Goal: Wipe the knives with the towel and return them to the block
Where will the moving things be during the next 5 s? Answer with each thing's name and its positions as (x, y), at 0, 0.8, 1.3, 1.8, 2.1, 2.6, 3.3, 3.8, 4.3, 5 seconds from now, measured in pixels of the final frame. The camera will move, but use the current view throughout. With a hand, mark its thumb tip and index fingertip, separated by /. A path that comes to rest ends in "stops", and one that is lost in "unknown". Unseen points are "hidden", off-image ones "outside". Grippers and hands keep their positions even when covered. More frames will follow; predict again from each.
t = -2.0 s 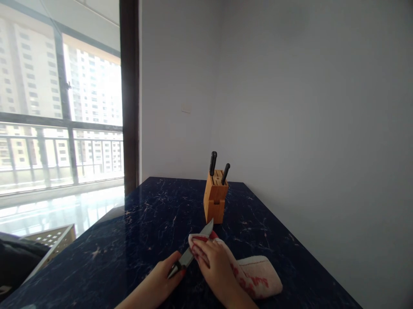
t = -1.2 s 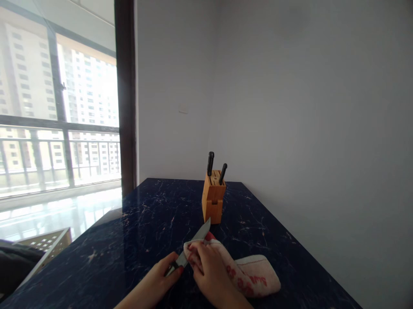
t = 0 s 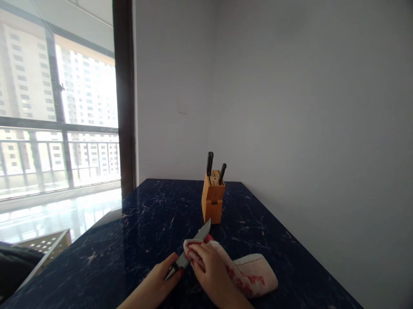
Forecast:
steel chef's knife with black and silver handle: (188, 249) (189, 250) (188, 246) (191, 247) (190, 250) (192, 251) (194, 256) (194, 255) (188, 249) (191, 250)
white towel with red print: (239, 270) (239, 272) (240, 269) (247, 268) (239, 268) (245, 268) (256, 268) (253, 267) (241, 266) (247, 267)
left hand: (182, 270)/(182, 270) (182, 271)/(183, 270) (185, 266)/(182, 270) (184, 268)/(181, 272) (182, 270)/(185, 268) (185, 271)/(184, 273) (185, 275)/(184, 279) (186, 274)/(184, 277) (184, 268)/(182, 271) (183, 268)/(183, 270)
right hand: (198, 259)/(189, 244) (198, 259)/(185, 247) (201, 258)/(193, 245) (208, 248)/(202, 233) (199, 255)/(191, 239) (206, 248)/(197, 233) (219, 233)/(215, 220) (217, 235)/(212, 223) (200, 260)/(193, 247) (208, 246)/(200, 230)

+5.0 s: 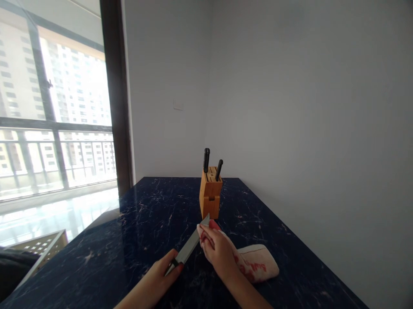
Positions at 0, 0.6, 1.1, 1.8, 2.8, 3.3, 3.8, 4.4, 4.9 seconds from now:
white towel with red print: (244, 259) (240, 261) (234, 262) (246, 261) (229, 266) (229, 267) (231, 264) stops
left hand: (182, 263)/(181, 265) (181, 267)/(183, 267) (181, 269)/(184, 269) (182, 265)/(181, 268) (180, 271)/(188, 255) (178, 273)/(183, 251) (179, 269)/(184, 254) (179, 263)/(178, 247) (179, 267)/(184, 250)
right hand: (206, 241)/(198, 226) (200, 248)/(192, 242) (194, 255)/(188, 253) (208, 238)/(203, 234) (188, 262)/(180, 262) (189, 265)/(181, 264) (195, 252)/(189, 251) (199, 247)/(194, 245) (194, 252)/(189, 251)

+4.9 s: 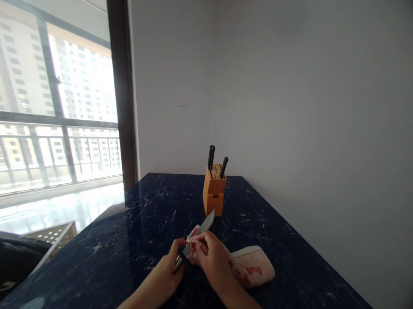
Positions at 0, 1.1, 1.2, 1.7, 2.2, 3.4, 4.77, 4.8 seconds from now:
white towel with red print: (238, 263) (239, 263) (237, 264) (233, 266) (234, 266) (233, 266) (247, 262) (248, 262)
left hand: (183, 262)/(188, 246) (182, 265)/(187, 241) (182, 267)/(187, 241) (185, 261)/(187, 241) (186, 263)/(190, 243) (186, 260)/(189, 243) (185, 266)/(192, 259) (185, 267)/(193, 259)
right hand: (198, 248)/(193, 247) (201, 244)/(197, 243) (195, 252)/(191, 251) (192, 261)/(187, 258) (193, 260)/(188, 259) (194, 261)/(189, 258) (210, 233)/(208, 234) (213, 230)/(211, 231)

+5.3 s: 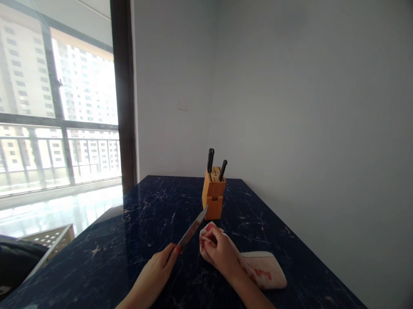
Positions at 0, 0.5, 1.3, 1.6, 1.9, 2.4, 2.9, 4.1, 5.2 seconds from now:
steel chef's knife with black and silver handle: (188, 235) (190, 235) (196, 249) (196, 249) (198, 246) (197, 244) (196, 246) (194, 245) (197, 249)
white towel with red print: (248, 264) (252, 265) (247, 265) (251, 265) (260, 268) (258, 266) (252, 264) (244, 267) (238, 268)
left hand: (179, 249)/(181, 256) (179, 253)/(176, 252) (184, 265)/(184, 265) (184, 265)/(184, 267) (185, 264)/(184, 266) (184, 263)/(184, 263) (184, 264)/(184, 262) (183, 264)/(184, 263) (183, 268)/(186, 265)
right hand: (207, 239)/(206, 242) (219, 227)/(218, 227) (207, 244)/(202, 242) (215, 235)/(211, 233) (224, 227)/(221, 228) (223, 227)/(220, 225) (212, 237)/(208, 236) (203, 249)/(197, 246) (190, 257)/(185, 256)

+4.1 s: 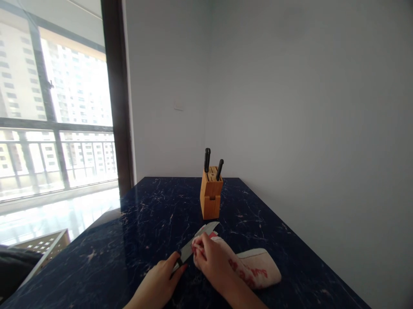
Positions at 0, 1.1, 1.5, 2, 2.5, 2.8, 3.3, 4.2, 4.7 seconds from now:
steel chef's knife with black and silver handle: (192, 245) (196, 249) (196, 249) (195, 248) (195, 249) (195, 248) (197, 249) (166, 228) (159, 237)
left hand: (182, 264)/(183, 263) (182, 268)/(185, 266) (182, 269)/(185, 267) (181, 269)/(185, 264) (181, 269)/(184, 265) (181, 271)/(184, 266) (181, 270)/(185, 266) (172, 236)/(180, 235) unknown
right hand: (201, 249)/(196, 246) (189, 257)/(183, 256) (193, 257)/(188, 253) (192, 260)/(187, 258) (192, 263)/(187, 262) (194, 265)/(187, 263) (194, 260)/(189, 257) (190, 250)/(191, 246) (198, 241)/(197, 231)

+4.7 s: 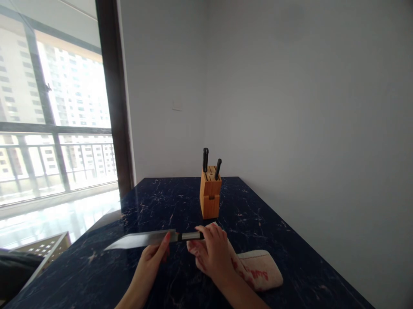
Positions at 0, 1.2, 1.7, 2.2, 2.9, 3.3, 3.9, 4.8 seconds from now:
steel chef's knife with black and silver handle: (158, 238) (165, 244) (162, 244) (161, 238) (172, 228) (163, 236) (167, 240) (165, 243)
white towel with red print: (243, 264) (241, 264) (241, 264) (242, 265) (243, 265) (242, 265) (231, 262) (231, 263)
right hand: (198, 241)/(197, 231) (199, 247)/(196, 250) (202, 248)/(196, 248) (207, 244)/(199, 224) (198, 241)/(193, 236) (199, 249)/(197, 241) (191, 254)/(183, 248) (194, 257)/(188, 258)

